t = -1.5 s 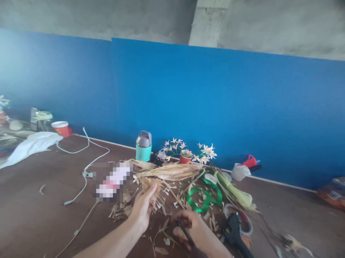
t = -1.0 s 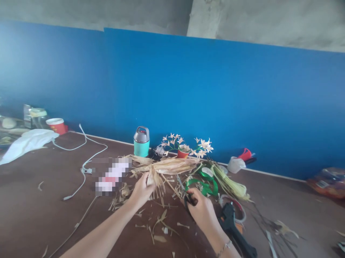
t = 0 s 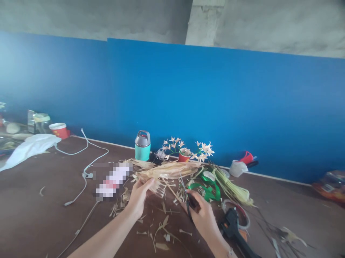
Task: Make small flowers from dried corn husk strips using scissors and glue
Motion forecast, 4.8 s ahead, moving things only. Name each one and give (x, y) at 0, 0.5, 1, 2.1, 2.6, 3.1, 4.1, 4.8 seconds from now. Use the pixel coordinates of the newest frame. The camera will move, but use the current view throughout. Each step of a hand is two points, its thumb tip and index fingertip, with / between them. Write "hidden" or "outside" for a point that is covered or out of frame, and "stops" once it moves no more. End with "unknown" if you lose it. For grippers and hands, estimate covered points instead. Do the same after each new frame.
black-handled scissors: (189, 199) (182, 215) (180, 211) (179, 212) (179, 209) stops
fringed dried corn husk bundle: (153, 182) (150, 175) (158, 180) (152, 179) (162, 185) (162, 183) stops
left hand: (155, 180)/(152, 178) (152, 178)/(150, 176) (160, 189)/(163, 190) (150, 177)/(147, 178) (162, 187)/(160, 187) (161, 187)/(156, 187) stops
right hand: (185, 204)/(184, 193) (174, 221)/(175, 210) (179, 220)/(176, 212) (175, 220)/(174, 214) (175, 212)/(173, 209) stops

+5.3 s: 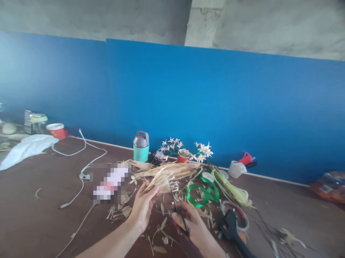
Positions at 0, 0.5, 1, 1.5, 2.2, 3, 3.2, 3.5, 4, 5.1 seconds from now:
fringed dried corn husk bundle: (160, 182) (160, 182) (161, 183) (154, 183) (158, 188) stops
left hand: (158, 187)/(151, 186) (157, 187)/(150, 186) (159, 187)/(151, 186) (152, 181)/(151, 177) (157, 185)/(156, 182) (160, 187)/(159, 184) (160, 187)/(159, 183) (159, 186)/(158, 184) (160, 186)/(159, 184) (161, 186)/(161, 186)
right hand: (173, 214)/(172, 211) (172, 215)/(172, 211) (172, 214)/(173, 211) (171, 216)/(171, 214) (171, 219)/(170, 216) (170, 218)/(170, 216) (171, 218)/(170, 216) (171, 218)/(171, 216) (171, 218)/(171, 216) (171, 221)/(171, 220)

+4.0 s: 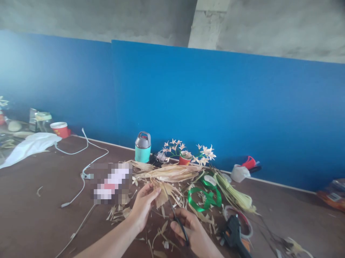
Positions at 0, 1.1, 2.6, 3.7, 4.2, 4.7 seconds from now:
black-handled scissors: (176, 219) (177, 219) (176, 226) (179, 226) stops
right hand: (172, 222)/(172, 220) (172, 224)/(172, 224) (172, 237)/(171, 231) (173, 236)/(172, 228) (172, 234)/(172, 226) (172, 233)/(172, 225)

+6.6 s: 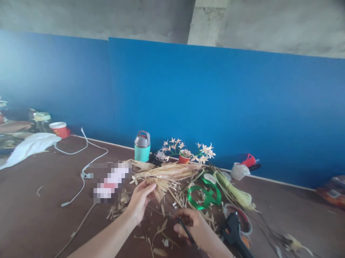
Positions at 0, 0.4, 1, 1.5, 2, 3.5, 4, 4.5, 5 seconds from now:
black-handled scissors: (182, 222) (180, 220) (179, 219) (178, 220) (182, 222) (179, 218) (180, 215) (180, 210) (180, 210)
fringed dried corn husk bundle: (160, 187) (159, 188) (161, 190) (161, 191) (161, 192) (160, 190) (162, 191) (167, 197) (168, 197)
left hand: (156, 185)/(157, 182) (157, 184)/(158, 179) (162, 187)/(161, 186) (162, 189)/(162, 188) (162, 189)/(161, 189) (159, 186)/(157, 183) (160, 188)/(159, 186) (166, 194)/(161, 196) (167, 196)/(160, 198)
right hand: (172, 228)/(174, 221) (174, 229)/(175, 223) (175, 229)/(175, 224) (175, 228)/(176, 225) (175, 230)/(176, 225) (175, 226)/(174, 221) (176, 220)/(175, 218) (176, 214)/(177, 213) (175, 215)/(176, 213)

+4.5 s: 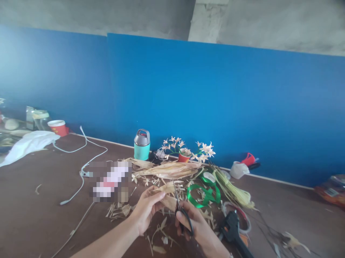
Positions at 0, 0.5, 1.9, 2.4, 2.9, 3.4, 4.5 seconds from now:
black-handled scissors: (179, 209) (180, 209) (176, 216) stops
fringed dried corn husk bundle: (167, 196) (167, 196) (159, 190) (159, 192) (160, 192) (159, 191) (159, 189)
left hand: (165, 193)/(160, 194) (166, 194)/(160, 196) (159, 184)/(158, 182) (162, 186)/(159, 187) stops
right hand: (176, 212)/(176, 211) (175, 214)/(176, 211) (172, 222)/(171, 220) (172, 220)/(171, 220) (172, 220)/(171, 219) (174, 220)/(173, 219) (173, 223)/(173, 222)

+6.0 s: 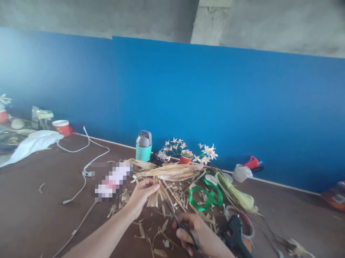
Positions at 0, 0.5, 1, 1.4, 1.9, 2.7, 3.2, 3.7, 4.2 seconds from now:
fringed dried corn husk bundle: (159, 190) (159, 191) (160, 191) (159, 191) (160, 193) (161, 195) (162, 196) (163, 196) (157, 187)
left hand: (161, 186)/(160, 186) (161, 187)/(160, 187) (161, 186)/(160, 186) (161, 187)/(160, 185) (162, 187)/(161, 185) (162, 188)/(161, 188) (163, 189)/(162, 189) (164, 190)/(162, 189) (157, 182)/(155, 181)
right hand: (175, 231)/(175, 229) (174, 233)/(176, 230) (175, 233)/(177, 229) (174, 233)/(176, 228) (174, 228)/(176, 225) (174, 227)/(176, 224) (173, 227)/(175, 223) (173, 228)/(176, 223) (177, 223)/(180, 214)

